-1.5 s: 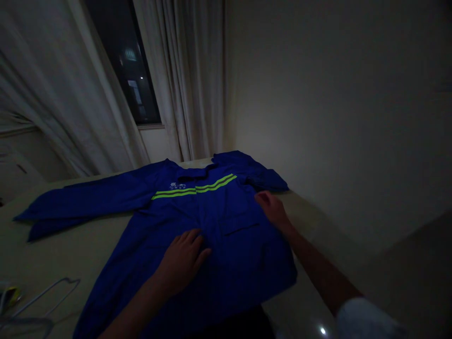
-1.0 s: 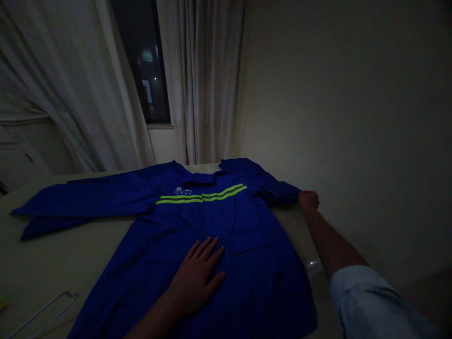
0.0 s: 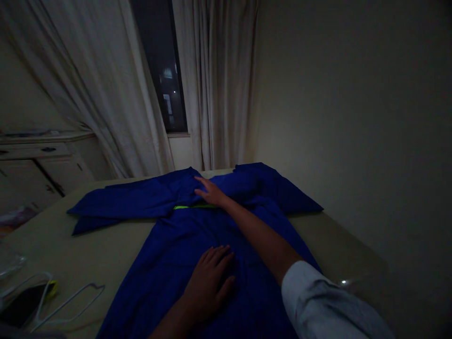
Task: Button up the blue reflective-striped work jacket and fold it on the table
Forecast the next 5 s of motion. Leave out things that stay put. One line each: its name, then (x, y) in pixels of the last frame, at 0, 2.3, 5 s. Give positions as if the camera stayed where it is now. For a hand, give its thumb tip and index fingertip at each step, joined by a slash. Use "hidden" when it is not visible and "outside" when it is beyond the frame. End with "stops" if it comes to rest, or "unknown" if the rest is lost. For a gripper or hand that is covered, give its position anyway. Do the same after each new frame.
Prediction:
blue reflective-striped work jacket: (210, 243) (214, 241) (220, 264)
left hand: (231, 277)/(236, 256) (157, 166)/(142, 154) (109, 295)/(117, 267)
right hand: (194, 188)/(194, 176) (244, 211)/(249, 203) (346, 196)/(340, 187)

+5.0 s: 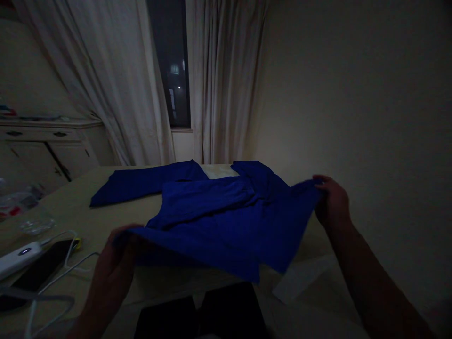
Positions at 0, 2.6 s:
blue reflective-striped work jacket: (215, 226) (268, 180)
left hand: (134, 240)/(136, 227) (219, 219)/(221, 212)
right hand: (315, 184)/(313, 178) (242, 192)/(243, 186)

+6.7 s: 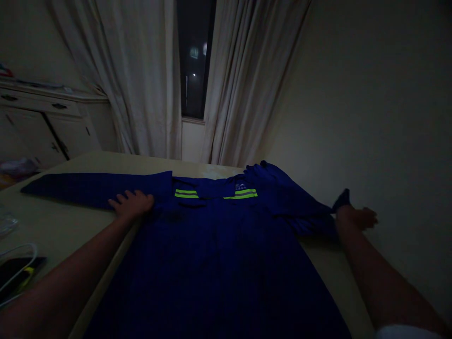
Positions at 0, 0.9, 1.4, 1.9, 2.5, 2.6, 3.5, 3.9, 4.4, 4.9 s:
blue reflective-striped work jacket: (215, 250) (205, 246) (205, 245) (206, 251) (206, 251) (206, 251) (206, 253) (206, 253) (207, 252) (208, 250)
left hand: (150, 195)/(139, 193) (156, 197)/(147, 193) (156, 198)/(148, 194) (157, 199)/(146, 193) (157, 198)/(145, 193) (156, 198)/(145, 193) (156, 198)/(144, 193) (155, 198)/(144, 193) (156, 198)/(145, 193) (161, 197)/(163, 185)
right hand: (345, 197)/(350, 192) (208, 174)/(209, 170) (210, 186)/(215, 187) (223, 181)/(222, 185) (219, 185)/(219, 186) (219, 186)/(219, 187) (218, 187)/(216, 184) (218, 188)/(219, 184) (219, 187)/(219, 187) (221, 191)/(220, 191)

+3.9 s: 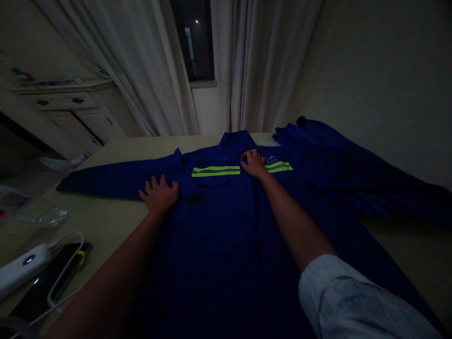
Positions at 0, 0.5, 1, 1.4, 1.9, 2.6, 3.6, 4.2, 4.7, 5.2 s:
blue reflective-striped work jacket: (235, 233) (236, 232) (237, 231) (240, 225) (242, 229) (250, 232) (257, 239) (262, 255) (259, 255) (261, 262)
left hand: (174, 181)/(163, 176) (174, 181)/(164, 176) (179, 180)/(179, 166) (238, 174)/(238, 162) (238, 172)/(238, 162) (243, 173)/(237, 163) (270, 210)/(261, 190) outside outside/(286, 318) outside
right hand: (242, 162)/(242, 158) (243, 161)/(243, 161) (245, 166)/(244, 165) (244, 166)/(243, 166) (243, 163)/(239, 163) outside outside outside outside outside

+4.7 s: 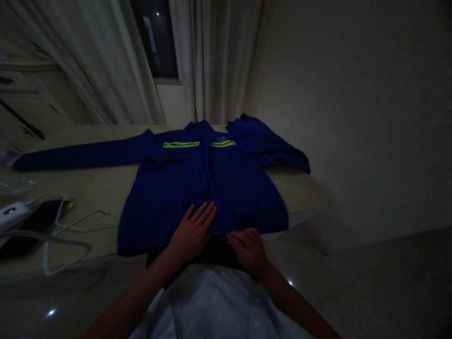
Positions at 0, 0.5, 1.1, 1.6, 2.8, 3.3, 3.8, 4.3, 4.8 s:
left hand: (212, 229)/(219, 210) (210, 238)/(218, 232) (210, 239)/(218, 234) (214, 240)/(219, 237) (211, 241)/(218, 239) (211, 241)/(218, 240) (211, 241)/(218, 240) (210, 247)/(218, 241) (205, 246)/(215, 242)
right hand: (231, 241)/(225, 240) (228, 239)/(224, 238) (229, 236)/(225, 230) (231, 234)/(227, 229) (224, 240)/(219, 235) (225, 240)/(220, 237) (226, 241)/(216, 237) (221, 236)/(217, 236) (221, 237)/(217, 238)

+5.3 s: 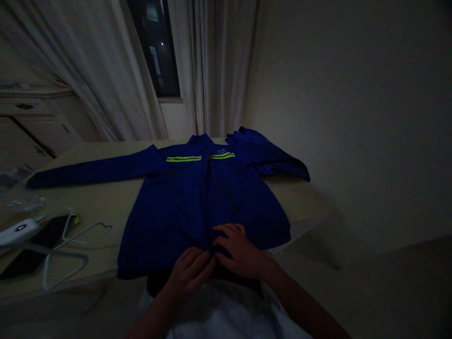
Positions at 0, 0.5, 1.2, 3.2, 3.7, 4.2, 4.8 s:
blue reflective-striped work jacket: (204, 198) (200, 199) (201, 201) (204, 199) (206, 197) (211, 191) (208, 197)
left hand: (206, 264)/(215, 260) (212, 261)/(220, 259) (215, 263)/(223, 256) (179, 206)/(182, 197) unknown
right hand: (217, 252)/(212, 247) (218, 246)/(220, 247) (217, 223)/(219, 220) (207, 163)/(205, 157) (223, 178)/(223, 172) (228, 171)/(229, 167) (233, 161)/(237, 159)

